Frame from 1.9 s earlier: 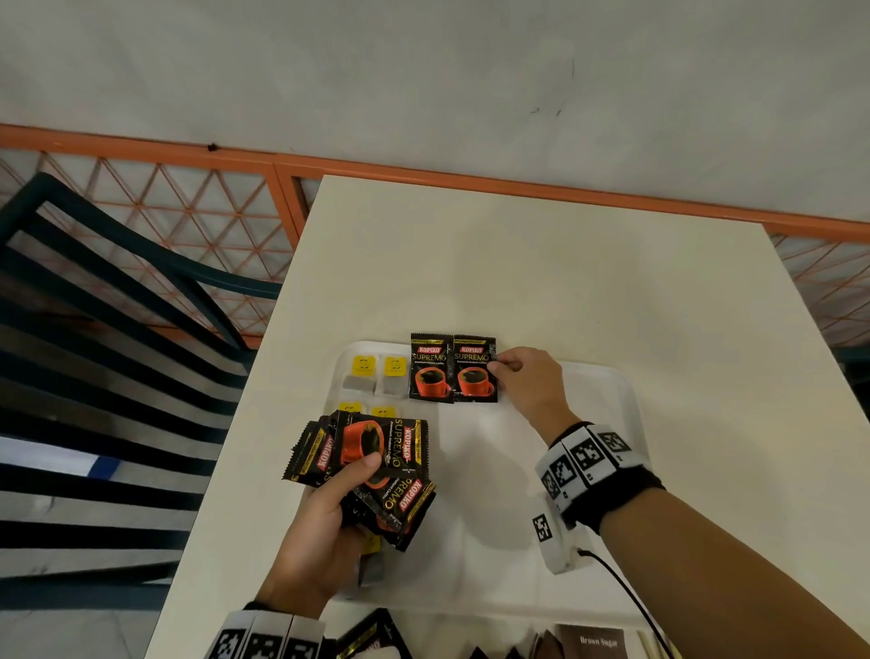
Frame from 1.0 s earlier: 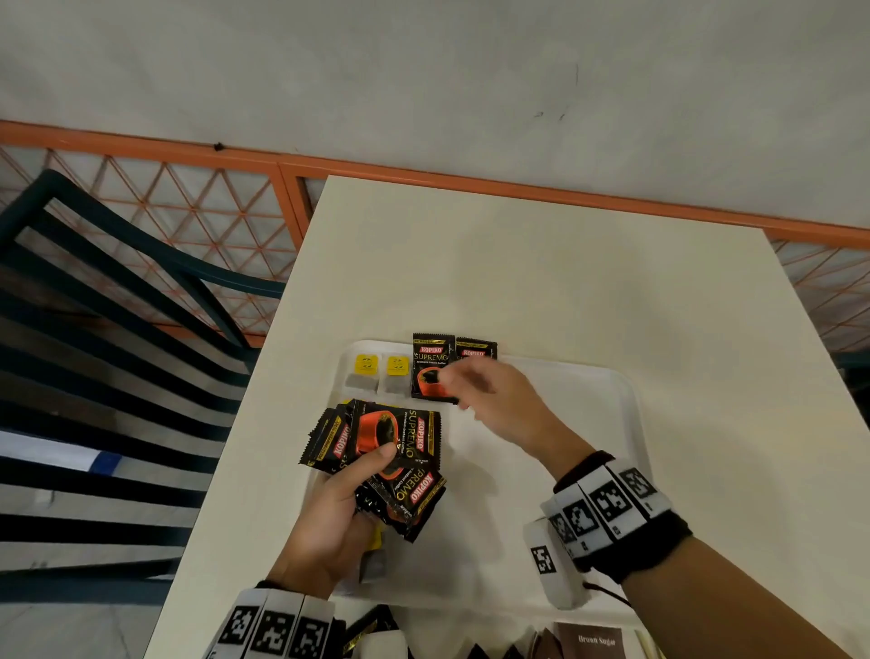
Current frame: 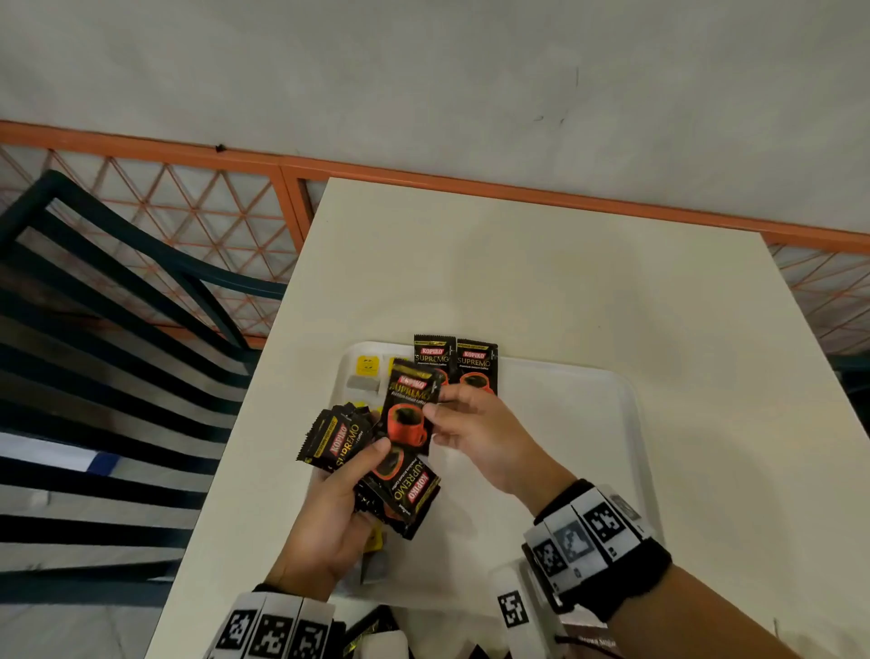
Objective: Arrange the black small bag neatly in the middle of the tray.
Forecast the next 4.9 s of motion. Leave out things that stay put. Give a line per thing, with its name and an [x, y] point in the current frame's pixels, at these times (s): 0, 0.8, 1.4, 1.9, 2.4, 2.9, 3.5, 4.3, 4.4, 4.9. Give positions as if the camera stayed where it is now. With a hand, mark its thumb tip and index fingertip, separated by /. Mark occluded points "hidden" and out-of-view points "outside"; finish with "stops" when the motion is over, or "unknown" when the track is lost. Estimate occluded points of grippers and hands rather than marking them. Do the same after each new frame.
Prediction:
bunch of black coffee sachets: [370, 465] [358, 469] [361, 462] [376, 461] [378, 469] [371, 473] [376, 467] [377, 459] [376, 463] [339, 462]
black coffee sachet: [411, 405] [429, 387] [422, 390] stops
black coffee sachet: [405, 477] [384, 470] [406, 454] [428, 464] [456, 411] [472, 389] [467, 395] stops
black coffee sachet: hidden hidden hidden hidden [379, 459] [370, 460] [376, 456] [397, 464] [397, 469] [420, 425]
left hand: [388, 442]/[387, 416] [376, 470]/[377, 435] [385, 448]/[392, 412] [417, 460]/[403, 410] [404, 456]/[407, 429] [393, 461]/[401, 434] [400, 455]/[405, 429] [402, 466]/[400, 433] [405, 469]/[402, 441] [346, 445]/[357, 427]
right hand: [423, 408]/[422, 401] [448, 380]/[461, 367] [419, 435]/[412, 426] [425, 408]/[441, 379] [465, 412]/[459, 407] [484, 383]/[495, 381] [463, 384]/[465, 394] [417, 460]/[424, 439] [417, 460]/[422, 450] [438, 428]/[442, 425]

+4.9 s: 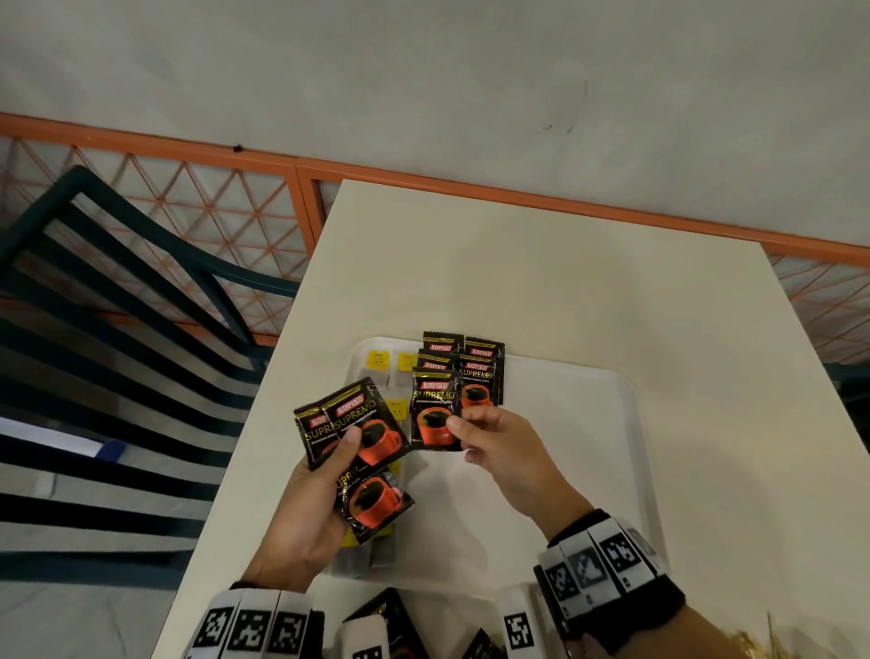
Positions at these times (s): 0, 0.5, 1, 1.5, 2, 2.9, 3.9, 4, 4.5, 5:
bunch of black coffee sachets: [353, 448] [352, 454] [374, 447] [384, 458] [384, 446] [371, 431] [337, 449] [347, 451] [389, 450] [385, 461]
black coffee sachet: [366, 424] [363, 431] [387, 426] [474, 403] [478, 406] stops
black coffee sachet: [371, 501] [370, 507] [393, 501] [411, 485] [416, 471] [433, 453] [429, 437] [430, 437] [434, 436] [439, 434]
black coffee sachet: hidden hidden hidden [361, 423] [371, 418] [371, 419] [342, 438] [355, 438] [429, 438] [474, 438]
left hand: [360, 431]/[371, 416] [354, 439]/[369, 424] [384, 436]/[390, 419] [399, 463]/[402, 431] [399, 455]/[394, 426] [401, 436]/[401, 418] [345, 441]/[363, 426] [353, 442]/[362, 424] [425, 450]/[424, 431] [398, 456]/[403, 436]
right hand: [448, 419]/[451, 417] [445, 405]/[457, 398] [423, 415]/[420, 430] [482, 423]/[473, 416] [494, 416]/[506, 413] [446, 464]/[446, 455] [442, 449]/[453, 444] [443, 452]/[454, 447] [433, 440]/[433, 443] [492, 438]/[495, 431]

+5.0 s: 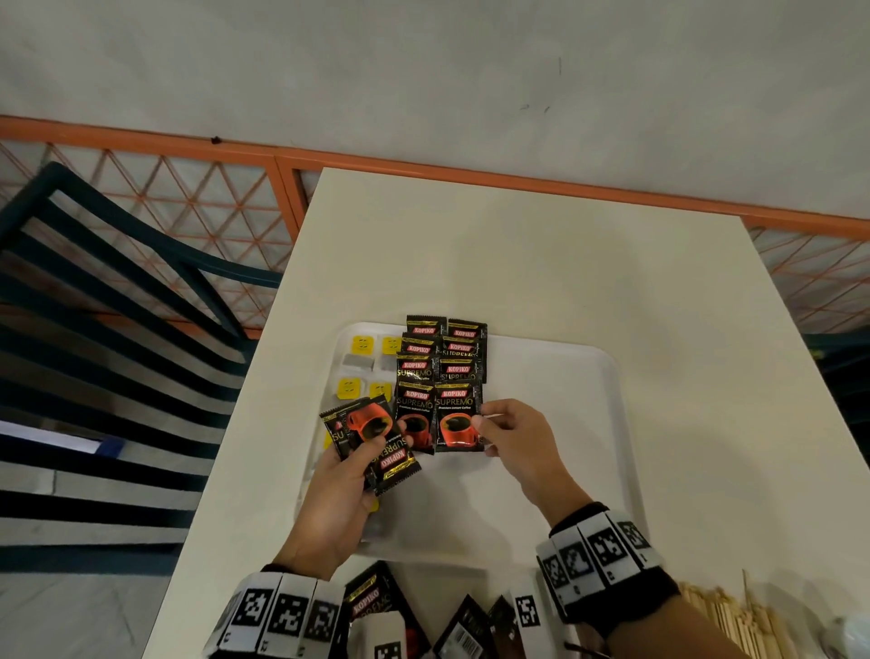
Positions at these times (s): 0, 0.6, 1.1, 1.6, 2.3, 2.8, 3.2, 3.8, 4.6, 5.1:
bunch of black coffee sachets: [370, 440] [379, 441] [365, 459] [372, 465] hidden hidden hidden hidden hidden hidden
black coffee sachet: [458, 416] [459, 419] [458, 397] [458, 397] [458, 397] [458, 397] [458, 397] hidden hidden hidden
black coffee sachet: [379, 443] [393, 441] [429, 440] [427, 482] [467, 444] [458, 442] stops
black coffee sachet: hidden hidden [366, 458] [372, 462] [409, 428] stops
black coffee sachet: hidden hidden [380, 620] [380, 620] [380, 620] [380, 620] [380, 620] [389, 636] outside outside
black coffee sachet: hidden hidden hidden hidden hidden hidden hidden outside [496, 626] [429, 635]
left hand: [382, 434]/[387, 416] [394, 437]/[392, 418] [365, 432]/[389, 424] [406, 469]/[406, 444] [399, 438]/[390, 433] [396, 443]/[386, 424] [393, 485]/[399, 465] outside/[366, 611] [387, 610]/[400, 606] [391, 633]/[396, 596]
right hand: [475, 416]/[478, 409] [472, 407]/[476, 407] [450, 431]/[441, 424] [434, 440]/[461, 409] [472, 439]/[482, 429] [463, 436]/[479, 413] [489, 457]/[499, 444] outside/[515, 632] [508, 630]/[504, 605] [469, 619]/[481, 598]

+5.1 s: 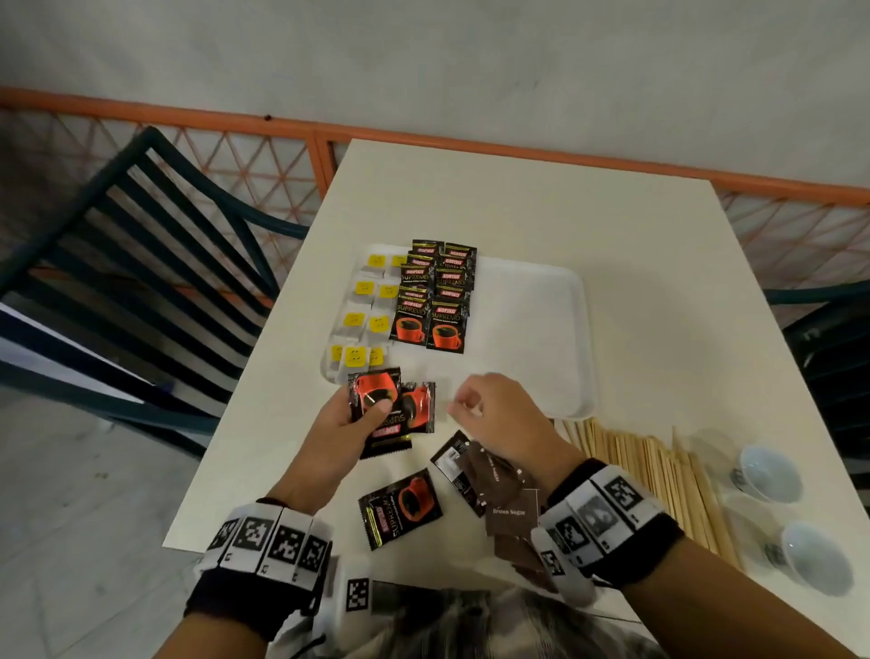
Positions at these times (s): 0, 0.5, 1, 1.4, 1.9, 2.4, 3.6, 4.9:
black coffee sachet: [378, 405] [394, 540] [405, 517] [400, 422] [357, 389] [304, 356] [344, 334] [349, 350]
black coffee sachet: [400, 507] [412, 506] [412, 486] [424, 474] [383, 445] [341, 414] [363, 388] [364, 395]
black coffee sachet: [413, 408] hidden hidden hidden hidden [349, 355] [379, 336] [448, 346]
black coffee sachet: [459, 469] [445, 438] [493, 416] [448, 430] [407, 408] [403, 356] [405, 313] [405, 313]
left hand: [386, 399]/[392, 382] [413, 515]/[411, 487] [415, 495]/[406, 489] [411, 411]/[417, 392] [383, 391]/[377, 354] [326, 361]/[332, 332] [359, 337]/[362, 311] [358, 348]/[360, 327]
right hand: [442, 401]/[454, 401] [448, 448]/[448, 425] [506, 405]/[501, 385] [463, 407]/[451, 390] [407, 431]/[429, 418] [417, 359]/[415, 361] [392, 331]/[390, 347] [462, 347]/[469, 346]

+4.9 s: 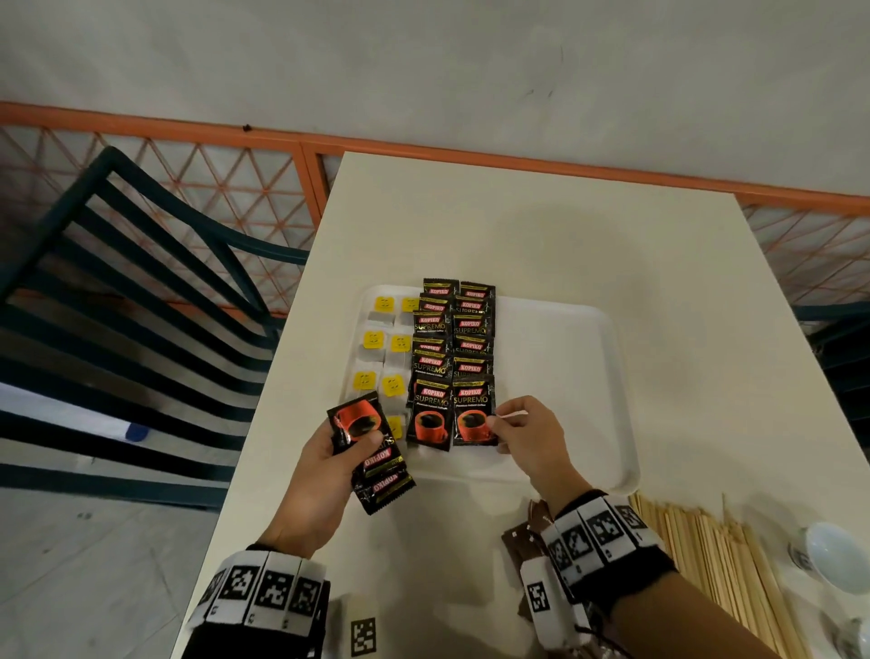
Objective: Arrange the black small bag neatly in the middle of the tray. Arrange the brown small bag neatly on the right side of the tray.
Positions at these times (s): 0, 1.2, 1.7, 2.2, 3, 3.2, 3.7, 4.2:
black coffee sachet: [367, 442] [418, 428] [411, 416] [430, 436] stops
black coffee sachet: [385, 485] [504, 421] [516, 423] [472, 433] stops
bunch of brown sugar sachets: [530, 543] [530, 543] [530, 543] [530, 543] [530, 543] [530, 543] [562, 574] [551, 569]
left hand: [377, 436]/[377, 407] [395, 426]/[391, 402] [405, 431]/[396, 428] [419, 444]/[414, 421] [412, 447]/[416, 426] [419, 444]/[423, 425] [535, 592]/[561, 534] [539, 603]/[592, 549]
right hand: [489, 414]/[497, 413] [510, 427]/[510, 377] [520, 420]/[533, 416] [472, 441]/[497, 427] [475, 433]/[491, 409] [497, 425]/[515, 403] [614, 586]/[620, 562] outside/[599, 575]

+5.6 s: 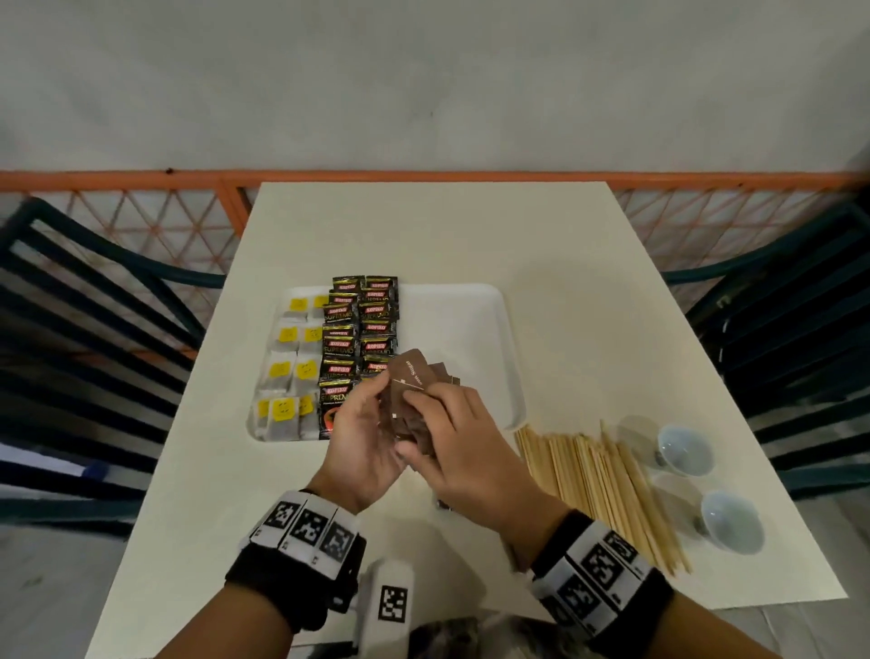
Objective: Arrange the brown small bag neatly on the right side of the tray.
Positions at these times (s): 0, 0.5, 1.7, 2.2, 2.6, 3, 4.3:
bunch of brown sugar sachets: [415, 394] [421, 379] [387, 343] [375, 300] [344, 311] [278, 322] [329, 313]
brown sugar sachet: hidden hidden [414, 328] [404, 296] [381, 297] [418, 284] [399, 267]
left hand: [395, 377]/[432, 364] [403, 373]/[432, 368] [374, 342]/[375, 325] [362, 297]/[361, 293] [355, 321]/[339, 294] [285, 337]/[283, 314] [343, 331]/[342, 307]
right hand: [402, 443]/[407, 396] [408, 423]/[406, 400] [417, 331]/[425, 303] [409, 302]/[423, 272] [390, 299]/[389, 295] [439, 292]/[433, 288] [340, 322]/[350, 308]

